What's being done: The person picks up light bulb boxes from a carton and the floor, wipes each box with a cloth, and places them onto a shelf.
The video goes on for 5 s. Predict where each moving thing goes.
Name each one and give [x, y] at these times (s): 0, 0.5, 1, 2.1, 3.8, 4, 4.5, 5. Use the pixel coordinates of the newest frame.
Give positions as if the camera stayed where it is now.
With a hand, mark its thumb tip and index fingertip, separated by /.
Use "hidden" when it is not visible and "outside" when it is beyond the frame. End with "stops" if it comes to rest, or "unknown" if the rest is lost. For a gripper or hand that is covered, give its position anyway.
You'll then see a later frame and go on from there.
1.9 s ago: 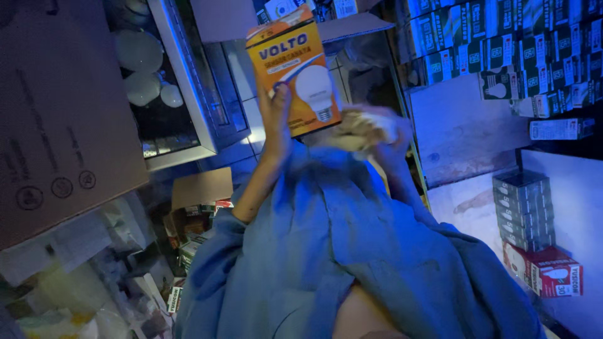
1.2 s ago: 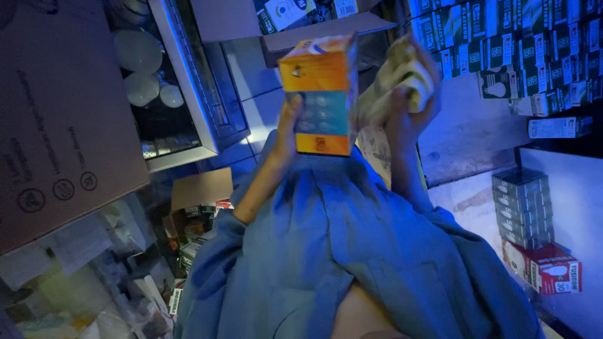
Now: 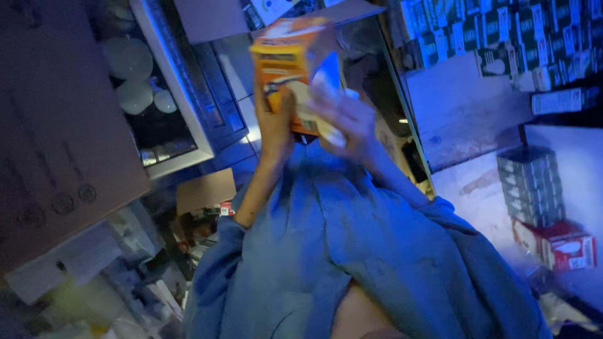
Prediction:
orange Volto light bulb box: [296, 73] [312, 70] [402, 99] [530, 133] [590, 119] [589, 118] [588, 119] [584, 118]
pale yellow wiping cloth: [332, 118] [368, 133] [402, 159] hidden [544, 153] [541, 153] [538, 155] [540, 158]
left hand: [286, 91]/[261, 66] [288, 94]/[283, 85] [383, 133]/[362, 107] [471, 173]/[459, 129] [539, 140]/[532, 122] [536, 140]/[529, 117] [538, 140]/[536, 119] unknown
right hand: [324, 128]/[318, 101] [362, 151]/[359, 124] [416, 130]/[403, 121] [466, 175]/[488, 145] [534, 147]/[572, 138] [533, 148]/[569, 137] [535, 147]/[561, 135] [535, 151]/[565, 138]

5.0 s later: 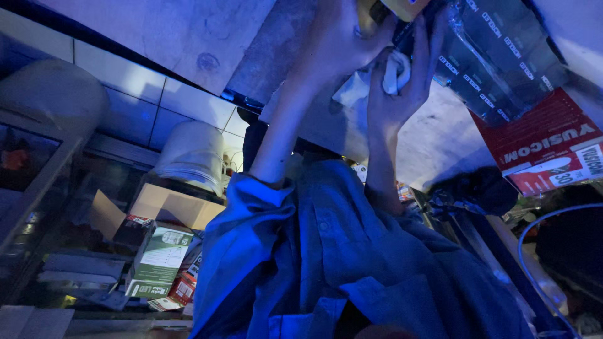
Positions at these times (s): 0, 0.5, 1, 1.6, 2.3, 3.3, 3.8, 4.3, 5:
orange Volto light bulb box: [396, 9] [412, 0] hidden hidden outside stops
pale yellow wiping cloth: [386, 75] [379, 72] [376, 81] [283, 221] outside hidden hidden hidden hidden
right hand: [385, 58]/[422, 24] [366, 59]/[417, 18] [362, 72]/[428, 26] [277, 209]/[292, 172] outside unknown

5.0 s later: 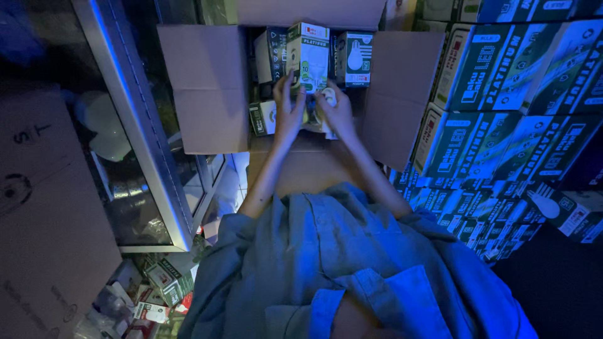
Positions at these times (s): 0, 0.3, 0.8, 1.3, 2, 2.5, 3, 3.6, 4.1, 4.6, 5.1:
pale yellow wiping cloth: [326, 104] [328, 119] [328, 308] outside outside outside outside outside outside outside outside
green and white Platinum LED bulb box: [307, 58] [309, 58] [307, 168] [280, 267] [284, 284] [314, 297] [334, 325] [322, 313] [279, 288] [325, 320] [327, 318]
left hand: [303, 90]/[291, 71] [305, 106]/[290, 85] [288, 331]/[250, 287] outside outside outside outside outside outside outside outside
right hand: [315, 92]/[321, 77] [321, 109]/[327, 91] [321, 312]/[333, 264] outside outside outside outside outside outside outside outside

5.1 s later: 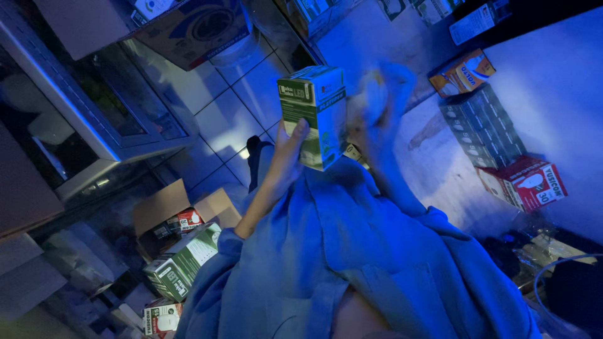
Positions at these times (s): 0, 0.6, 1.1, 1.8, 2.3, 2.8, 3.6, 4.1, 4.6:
pale yellow wiping cloth: [369, 102] [332, 107] [348, 104] [335, 133] [332, 90] [347, 131] [326, 121] [311, 119] [347, 133]
green and white Platinum LED bulb box: [314, 117] [301, 103] [312, 91] [279, 87] [301, 99] [299, 95] [248, 106] [231, 94] [323, 121]
left hand: [299, 119]/[302, 106] [293, 111]/[290, 96] [288, 108]/[274, 74] [281, 99]/[268, 80] [321, 127]/[293, 79] [302, 125]/[266, 87] [281, 128]/[223, 102] [260, 115]/[199, 86] [331, 138]/[308, 101]
right hand: [355, 107]/[376, 74] [323, 125]/[331, 91] [331, 119]/[341, 82] [330, 139]/[333, 116] [326, 121]/[325, 83] [339, 141]/[332, 113] [335, 102]/[324, 108] [304, 117]/[302, 104] [325, 148]/[351, 104]

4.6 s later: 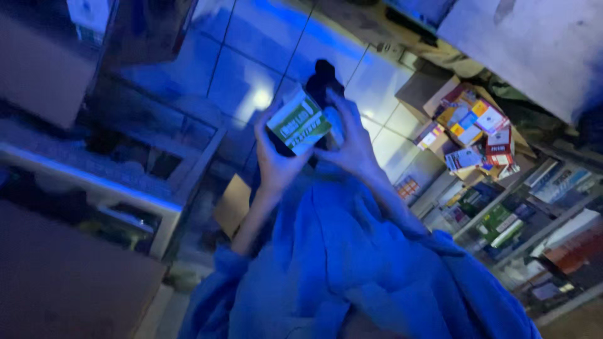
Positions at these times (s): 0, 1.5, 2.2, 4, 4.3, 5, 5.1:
pale yellow wiping cloth: [333, 127] outside outside hidden outside outside outside
green and white Platinum LED bulb box: [299, 122] outside outside outside outside outside outside
left hand: [314, 139]/[272, 105] outside outside outside outside outside outside
right hand: [311, 149]/[330, 90] outside outside unknown

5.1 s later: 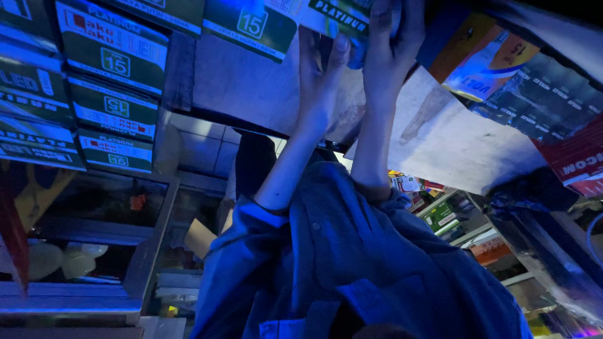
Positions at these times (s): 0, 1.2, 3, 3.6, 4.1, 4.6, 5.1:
pale yellow wiping cloth: [377, 30] [385, 31] hidden hidden [377, 15] [342, 143] [187, 242]
green and white Platinum LED bulb box: [334, 15] [335, 13] [323, 13] [312, 12] [312, 12] hidden hidden
left hand: [343, 42]/[319, 7] [335, 26]/outside [331, 58]/[313, 24] [334, 60]/[322, 28] [338, 72]/[320, 37] [303, 160]/[281, 117] [147, 264]/[127, 232]
right hand: [383, 11]/outside [408, 8]/outside unknown

